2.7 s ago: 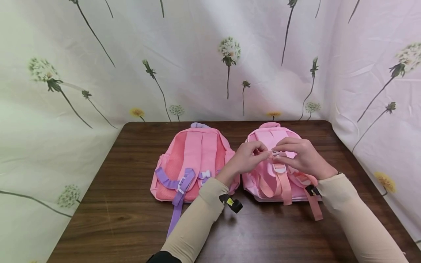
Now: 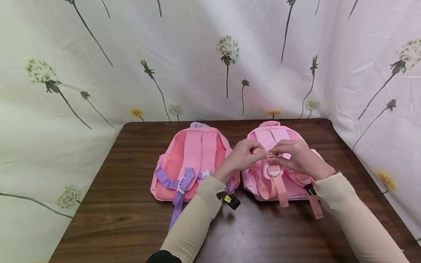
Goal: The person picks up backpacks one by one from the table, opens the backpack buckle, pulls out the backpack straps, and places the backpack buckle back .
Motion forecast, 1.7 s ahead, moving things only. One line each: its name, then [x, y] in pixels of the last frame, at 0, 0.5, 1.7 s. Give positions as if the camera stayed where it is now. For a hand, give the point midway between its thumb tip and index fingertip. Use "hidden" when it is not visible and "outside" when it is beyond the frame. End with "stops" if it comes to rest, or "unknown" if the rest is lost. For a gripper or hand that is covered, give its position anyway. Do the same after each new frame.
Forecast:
white plastic buckle: [272, 155] [275, 148] [290, 125]
left hand: [257, 154] [259, 145] [261, 152]
right hand: [262, 159] [264, 151] [281, 128]

